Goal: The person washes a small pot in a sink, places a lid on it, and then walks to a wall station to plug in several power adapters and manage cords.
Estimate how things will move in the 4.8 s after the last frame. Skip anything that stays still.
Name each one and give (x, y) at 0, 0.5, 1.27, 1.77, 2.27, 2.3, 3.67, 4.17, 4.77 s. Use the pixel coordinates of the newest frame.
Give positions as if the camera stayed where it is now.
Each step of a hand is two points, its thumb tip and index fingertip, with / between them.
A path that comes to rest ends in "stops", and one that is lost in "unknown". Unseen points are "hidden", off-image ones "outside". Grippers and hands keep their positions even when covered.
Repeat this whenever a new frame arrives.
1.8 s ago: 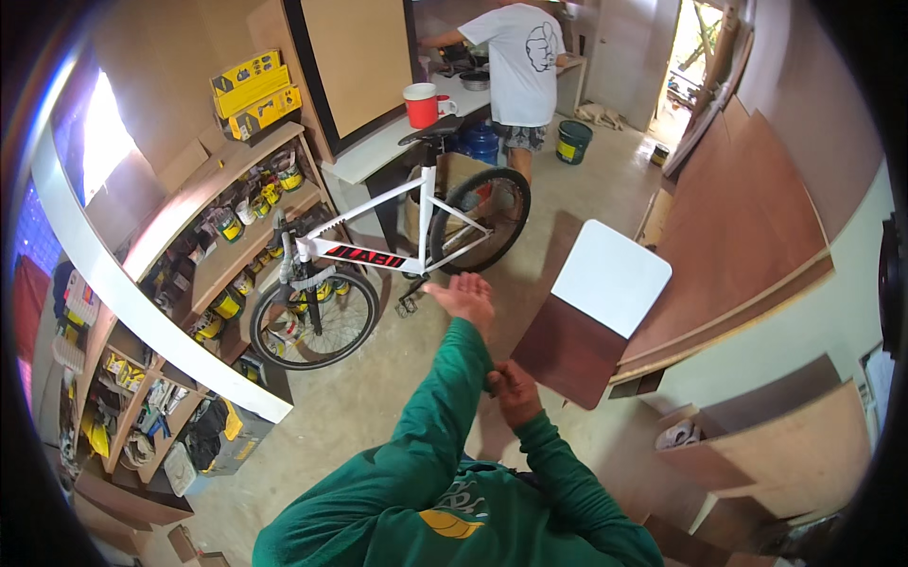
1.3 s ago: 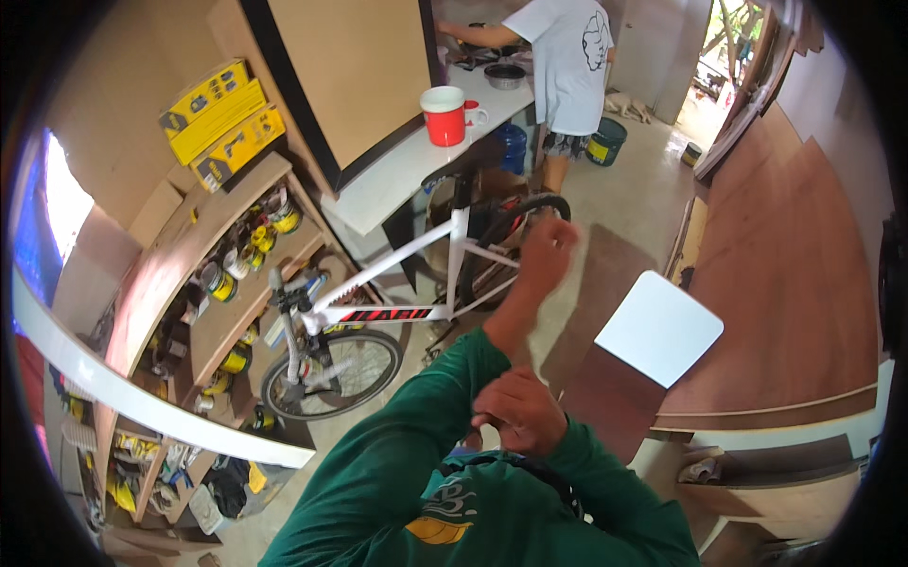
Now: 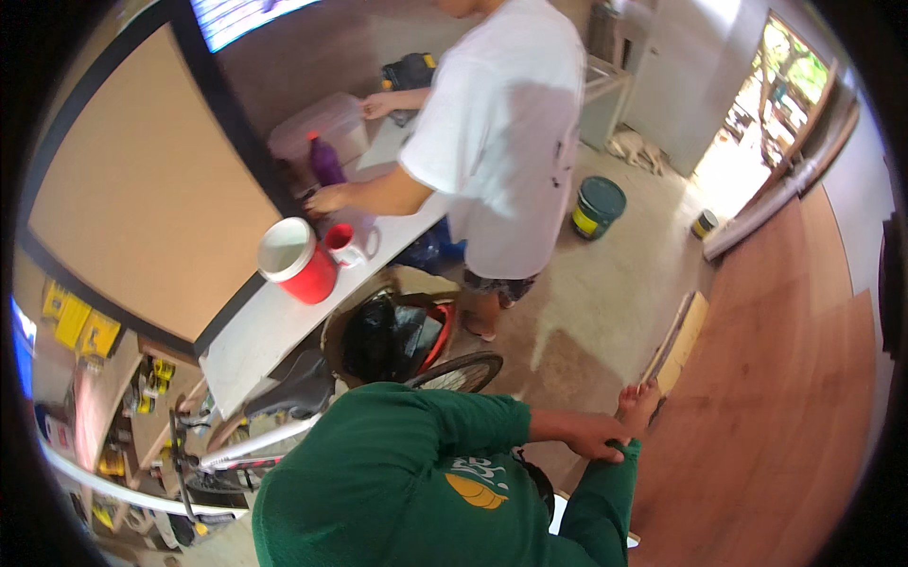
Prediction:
small pot with black interior: (417, 151) (417, 151) (417, 151) (417, 151) (391, 177) (392, 176) (545, 52) (554, 63) (554, 67)
left hand: (614, 458)/(614, 451) (627, 336)/(626, 329) (582, 189)/(580, 191) (467, 174)/(460, 186) (411, 210)/(401, 215) (410, 211)/(402, 213) (525, 52)/(527, 52) (535, 65)/(538, 66) (539, 72)/(540, 73)
right hand: (654, 378)/(646, 382) (718, 329)/(709, 326) (631, 258)/(626, 280) (606, 208)/(609, 223) (617, 187)/(621, 195) (615, 188)/(619, 197) (566, 61)/(566, 65) (546, 59)/(546, 62) (535, 66)/(534, 66)

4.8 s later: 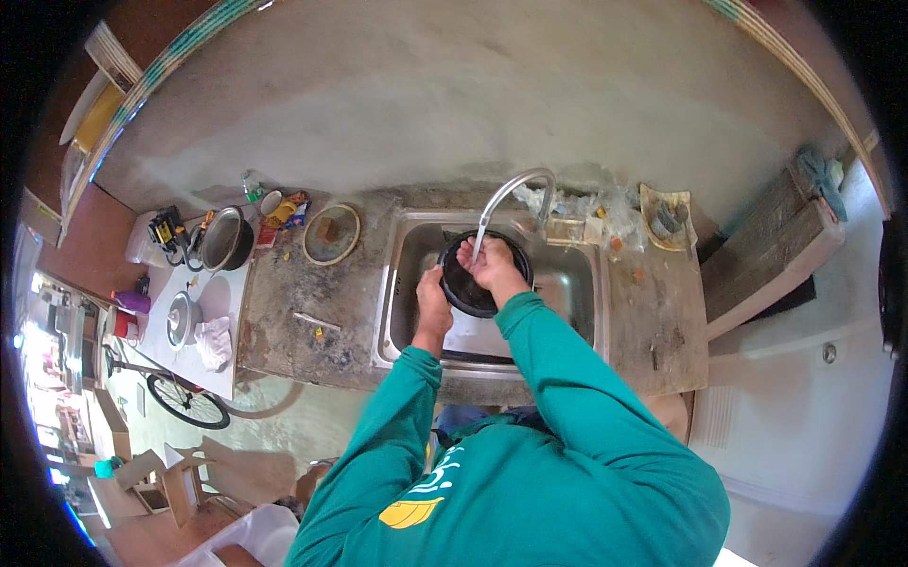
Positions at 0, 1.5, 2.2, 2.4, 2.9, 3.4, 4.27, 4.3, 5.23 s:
small pot with black interior: (481, 278) (469, 288) (451, 275) (438, 245) (442, 292) (467, 292) (415, 253) (414, 253) (468, 270)
left hand: (437, 268)/(445, 268) (437, 281)/(443, 288) (451, 278)/(444, 283) (453, 276)/(448, 276) (417, 290)/(420, 296) (447, 284)/(454, 286) (447, 286)/(439, 290) (447, 286)/(440, 290) (420, 272)/(430, 269)
right hand: (480, 236)/(470, 238) (461, 276)/(451, 285) (478, 277)/(478, 278) (531, 270)/(533, 269) (450, 289)/(458, 290) (467, 283)/(472, 283) (525, 250)/(534, 234) (524, 246)/(533, 229) (524, 236)/(524, 235)

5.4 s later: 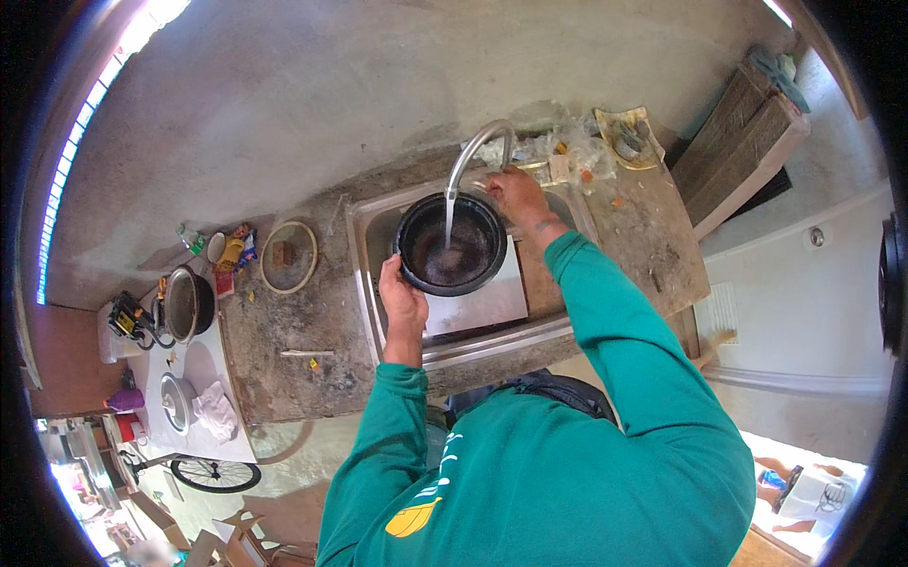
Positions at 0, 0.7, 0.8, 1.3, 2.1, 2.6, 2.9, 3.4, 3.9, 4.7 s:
small pot with black interior: (450, 244) (436, 238) (422, 234) (400, 232) (443, 239) (443, 245) (421, 296) (386, 504) outside outside
left hand: (397, 258)/(402, 255) (382, 253)/(398, 239) (372, 250)/(392, 235) (358, 246)/(371, 237) (384, 258)/(397, 245) (391, 273)/(396, 269) (383, 328)/(387, 327) (386, 532)/(388, 529) outside outside
right hand: (495, 192)/(493, 190) (480, 194)/(483, 191) (464, 189)/(466, 188) (475, 181)/(476, 180) (485, 199)/(484, 200) (512, 177)/(510, 174) (506, 156)/(511, 150) (447, 272)/(462, 263) (454, 438)/(450, 423) (223, 420)/(209, 386)

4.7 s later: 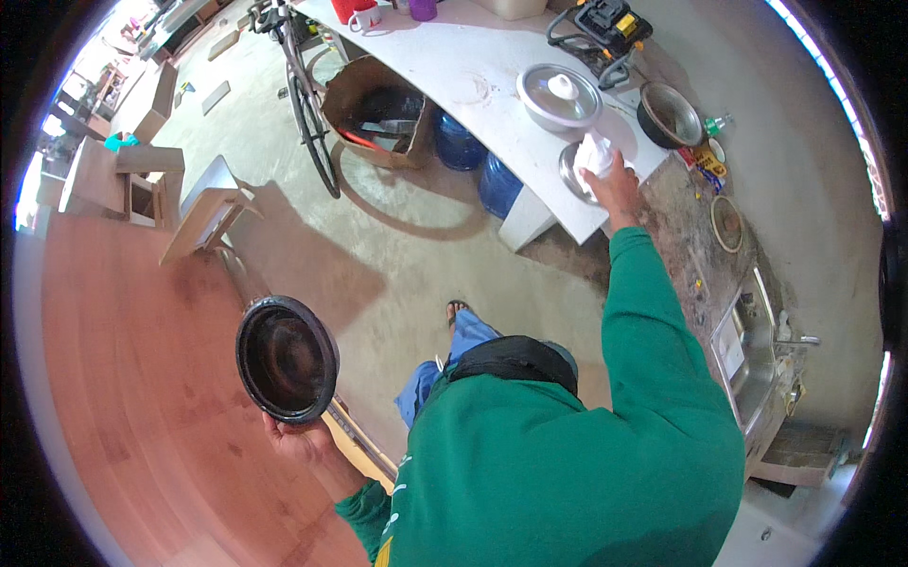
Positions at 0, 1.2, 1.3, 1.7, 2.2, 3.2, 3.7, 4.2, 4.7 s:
small pot with black interior: (287, 360) (263, 150) (255, 151) (226, 144) (181, 136) (172, 95) (149, 87) (143, 84) (139, 83)
steel lid with white knob: (582, 173) (613, 195) (564, 170) (317, 81) (177, 113) (168, 90) (152, 90) (145, 87) (137, 80)
crumpled white cloth: (594, 155) (602, 117) (602, 117) hidden hidden hidden hidden hidden hidden
left hand: (265, 418)/(266, 397) (215, 188)/(225, 171) (212, 187)/(221, 171) (190, 182)/(196, 171) (166, 153)/(168, 152) (159, 111)/(160, 111) (136, 102)/(137, 102) (132, 96)/(132, 95) (129, 92)/(132, 90)
right hand: (584, 174)/(618, 152) (618, 170)/(624, 185) (568, 146)/(570, 156) (324, 64)/(326, 60) (175, 109)/(173, 99) (165, 87)/(163, 85) (255, 64)/(253, 67) (201, 58)/(205, 59) (135, 79)/(134, 77)

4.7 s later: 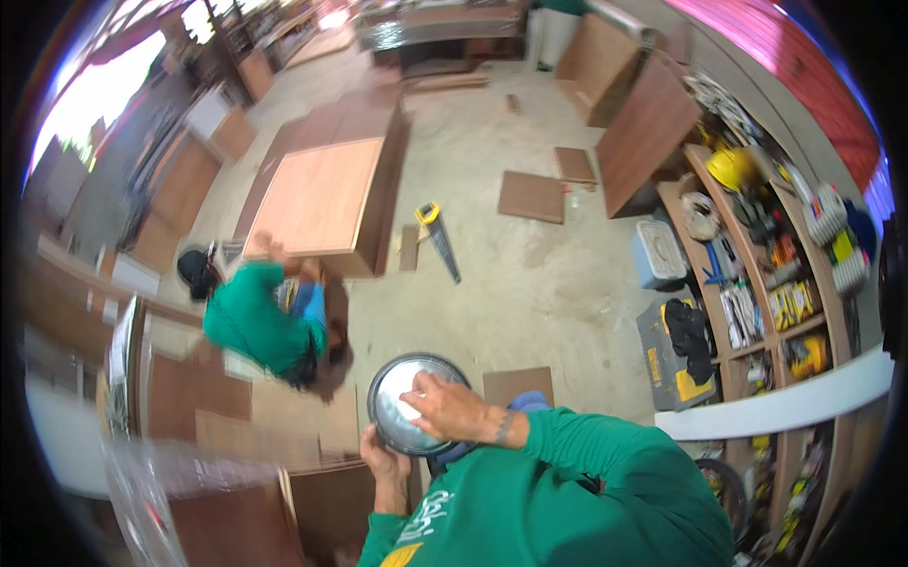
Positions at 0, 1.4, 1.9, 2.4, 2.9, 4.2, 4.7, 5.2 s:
small pot with black interior: (417, 405) (355, 118) (344, 95) (341, 87) (335, 84) (261, 113) (221, 148) (173, 190)
steel lid with white knob: (417, 403) (354, 118) (342, 95) (340, 87) (333, 84) (261, 112) (220, 149) (172, 190)
left hand: (371, 425)/(382, 414) (339, 119)/(342, 121) (338, 96)/(336, 97) (342, 86)/(339, 89) (343, 79)/(339, 83) (273, 100)/(269, 106) (229, 136)/(225, 143) (180, 178)/(177, 186)
right hand: (420, 424)/(408, 397) (560, 175)/(561, 176) (509, 89)/(513, 94) (465, 60)/(468, 63) (423, 41)/(426, 43) (285, 86)/(289, 88) (247, 117)/(250, 118) (219, 145)/(222, 146)

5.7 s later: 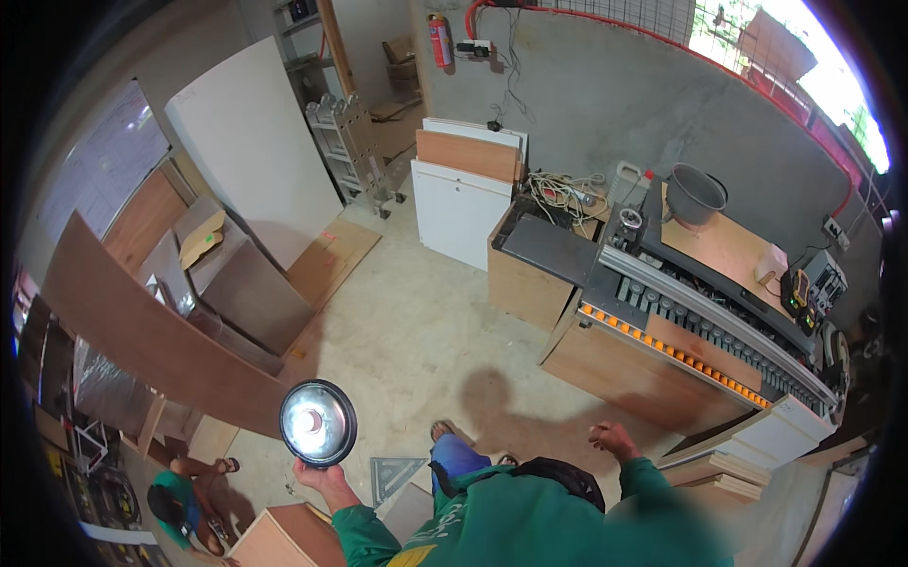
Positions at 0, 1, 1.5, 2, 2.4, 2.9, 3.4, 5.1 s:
small pot with black interior: (319, 424) (365, 228) (391, 219) (379, 236) (344, 260) (307, 291) (304, 301) (369, 198)
steel lid with white knob: (314, 421) (361, 224) (390, 214) (378, 232) (342, 258) (304, 289) (302, 299) (365, 196)
left hand: (297, 457)/(300, 440) (332, 253)/(336, 248) (366, 227)/(373, 223) (348, 242)/(359, 236) (314, 276)/(321, 266) (281, 312)/(287, 301) (280, 327)/(283, 319) (343, 199)/(351, 200)
right hand: (593, 429)/(590, 434) (516, 416)/(519, 427) (510, 432)/(511, 439) (526, 437)/(528, 441) (531, 404)/(532, 409) (511, 368)/(514, 376) (500, 343)/(504, 353) (486, 237)/(490, 241)

